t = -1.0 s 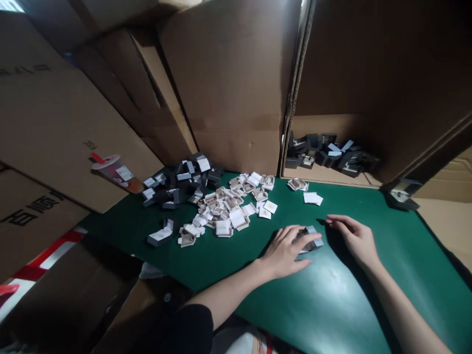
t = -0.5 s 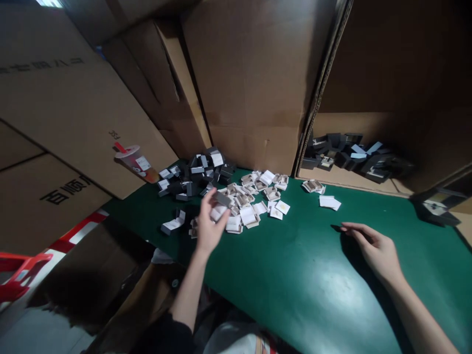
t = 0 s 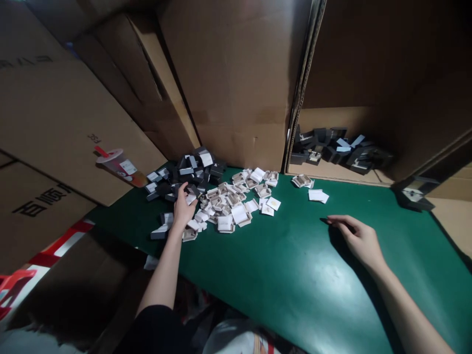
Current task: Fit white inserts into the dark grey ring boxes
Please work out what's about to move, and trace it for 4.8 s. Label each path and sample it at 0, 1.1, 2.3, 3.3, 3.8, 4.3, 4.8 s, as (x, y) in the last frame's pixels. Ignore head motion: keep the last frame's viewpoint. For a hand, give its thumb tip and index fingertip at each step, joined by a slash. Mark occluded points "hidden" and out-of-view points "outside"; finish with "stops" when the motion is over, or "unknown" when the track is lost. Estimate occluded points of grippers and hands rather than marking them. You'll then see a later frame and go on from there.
dark grey ring box with white lining: (191, 194) (194, 170) hidden hidden hidden hidden hidden
dark grey hinged ring box: hidden hidden (198, 176) (302, 223) (323, 210) (324, 209) (327, 198)
left hand: (196, 200)/(187, 183) (194, 178)/(198, 167) (191, 184)/(199, 184) (289, 214)/(291, 202) (290, 207)/(298, 198) (263, 198)/(266, 196) (287, 201)/(282, 201)
right hand: (336, 223)/(327, 219) (336, 222)/(326, 219) (336, 222)/(326, 219) (310, 231)/(307, 215) (329, 217)/(327, 209) (334, 216)/(332, 215) (307, 233)/(304, 215)

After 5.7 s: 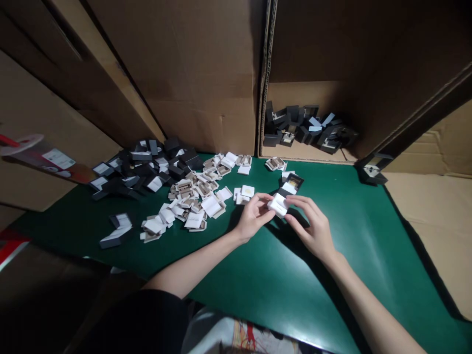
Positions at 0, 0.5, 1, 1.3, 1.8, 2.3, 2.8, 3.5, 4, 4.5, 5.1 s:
dark grey hinged ring box: (291, 185) (291, 185) (290, 188) (293, 192) (293, 193) (293, 196) (291, 200) (289, 199) (289, 203) stops
white folded ring insert: (279, 205) (296, 202) (299, 200) (296, 200) (295, 201) (292, 204) (284, 210) (280, 209) (281, 211) stops
left hand: (277, 212)/(272, 200) (269, 210)/(281, 200) (276, 211)/(289, 203) (277, 211)/(288, 207) (276, 212)/(288, 211) (276, 213)/(282, 220) (284, 214)/(285, 201) (282, 214)/(285, 202) (281, 216)/(287, 205) (280, 214)/(285, 211) (283, 214)/(284, 213)
right hand: (289, 216)/(286, 204) (299, 212)/(301, 202) (302, 208)/(303, 197) (298, 209)/(297, 198) (298, 208)/(293, 198) (295, 210)/(289, 199) (292, 212)/(285, 205) (292, 212)/(283, 208) (293, 214)/(286, 210) (292, 213)/(288, 212) (291, 214)/(291, 215)

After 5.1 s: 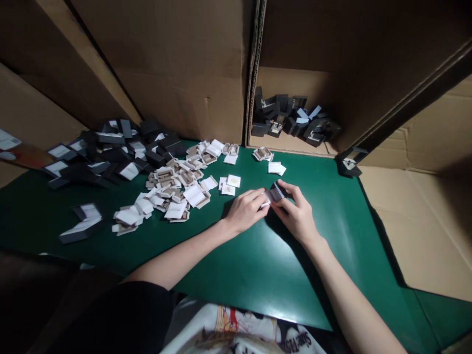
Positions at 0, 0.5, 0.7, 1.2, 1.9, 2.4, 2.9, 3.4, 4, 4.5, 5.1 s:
dark grey hinged ring box: (273, 196) (272, 195) (271, 194) (268, 186) (266, 187) (269, 188) (269, 188) (270, 189) (271, 192) (269, 192) (270, 197)
white folded ring insert: (265, 204) (266, 202) (265, 199) (268, 193) (266, 193) (267, 193) (267, 193) hidden hidden hidden hidden
white square lid insert: (234, 180) (234, 180) (234, 180) (234, 180) (234, 180) (239, 181) (264, 197) (274, 193) (283, 195) (281, 194) (272, 190)
left hand: (267, 204)/(268, 204) (268, 208)/(263, 208) (269, 208)/(263, 208) (263, 204)/(271, 198) (262, 207)/(272, 200) (236, 192)/(245, 181) (257, 196)/(260, 188) (265, 208)/(267, 192) (262, 206)/(268, 202) (263, 208)/(269, 199) (265, 212)/(270, 206)
right hand: (275, 204)/(274, 206) (274, 205)/(275, 208) (274, 206)/(273, 207) (284, 198)/(274, 189) (279, 204)/(271, 204) (274, 207)/(272, 208) (273, 208)/(272, 200) (280, 196)/(279, 198) (290, 193)/(290, 192) (288, 194)/(285, 190) (280, 201)/(275, 197)

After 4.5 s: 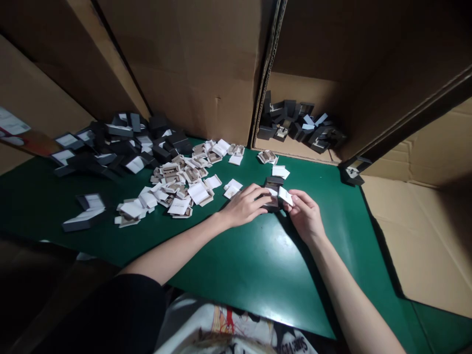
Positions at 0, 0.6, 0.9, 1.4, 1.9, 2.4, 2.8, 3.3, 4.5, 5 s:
dark grey hinged ring box: (273, 194) (274, 199) (273, 201) (275, 201) (276, 201) (274, 201) (274, 202) (258, 212) (161, 125) (161, 125)
white square lid insert: (285, 197) (276, 192) (273, 194) (272, 194) (273, 194) (272, 194) (270, 194) hidden hidden hidden
pile of white inserts: (180, 180) (180, 180) (180, 180) (180, 180) (180, 180) (180, 180) (180, 180) (180, 180) (180, 180) (204, 181)
left hand: (266, 209)/(272, 201) (268, 214)/(273, 208) (268, 214)/(274, 209) (268, 215)/(275, 209) (268, 214)/(274, 208) (267, 214)/(274, 208) (269, 213)/(272, 202) (260, 202)/(262, 199) (170, 166)/(174, 161) (210, 184)/(215, 169)
right hand: (292, 197)/(289, 193) (283, 203)/(279, 199) (285, 204)/(273, 198) (286, 208)/(270, 199) (289, 205)/(274, 195) (288, 207)/(273, 197) (285, 210)/(270, 194) (278, 210)/(264, 206) (283, 203)/(271, 202) (282, 203)/(271, 202)

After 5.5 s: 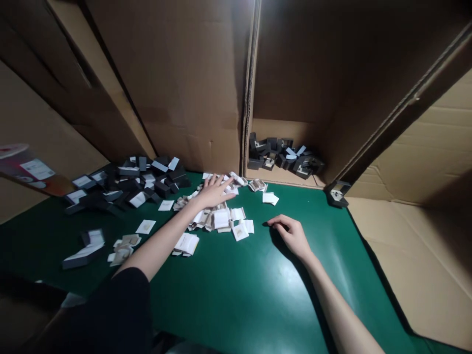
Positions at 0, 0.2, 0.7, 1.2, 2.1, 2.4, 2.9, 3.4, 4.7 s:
dark grey open ring box: hidden hidden hidden hidden (309, 195) (309, 195) (309, 195) (309, 195) (267, 222)
left hand: (235, 193)/(233, 178) (256, 199)/(258, 194) (295, 173)/(296, 153) (301, 170)/(299, 155) (322, 250)/(349, 244) (284, 264)/(307, 260) (258, 232)/(267, 222) (261, 237)/(270, 236) (259, 229)/(267, 213)
right hand: (276, 224)/(269, 224) (291, 210)/(285, 208) (298, 205)/(293, 202) (298, 201)/(291, 200) (289, 207)/(281, 201) (295, 214)/(293, 206) (287, 216)/(287, 204) (272, 223)/(268, 219) (276, 227)/(273, 234)

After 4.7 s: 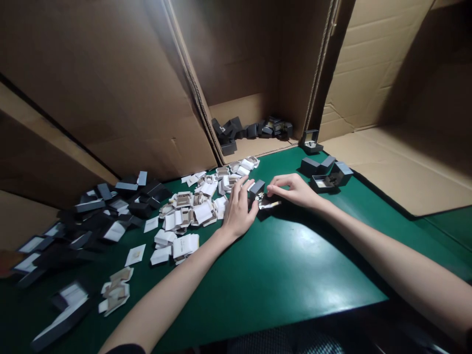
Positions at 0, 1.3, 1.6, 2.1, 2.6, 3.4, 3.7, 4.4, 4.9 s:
dark grey open ring box: (263, 198) (260, 199) (259, 198) (258, 199) (256, 199) (255, 201) stops
white card insert: hidden (264, 195) (267, 189) (262, 191) (258, 194) (257, 197) (258, 201) (255, 208) (257, 212)
right hand: (268, 188)/(270, 198) (265, 189)/(260, 185) (271, 183)/(261, 179) (266, 189)/(267, 185) (267, 193)/(262, 195) (261, 194)/(265, 202) (261, 198)/(266, 208) (259, 208)/(266, 215) (262, 206)/(257, 204)

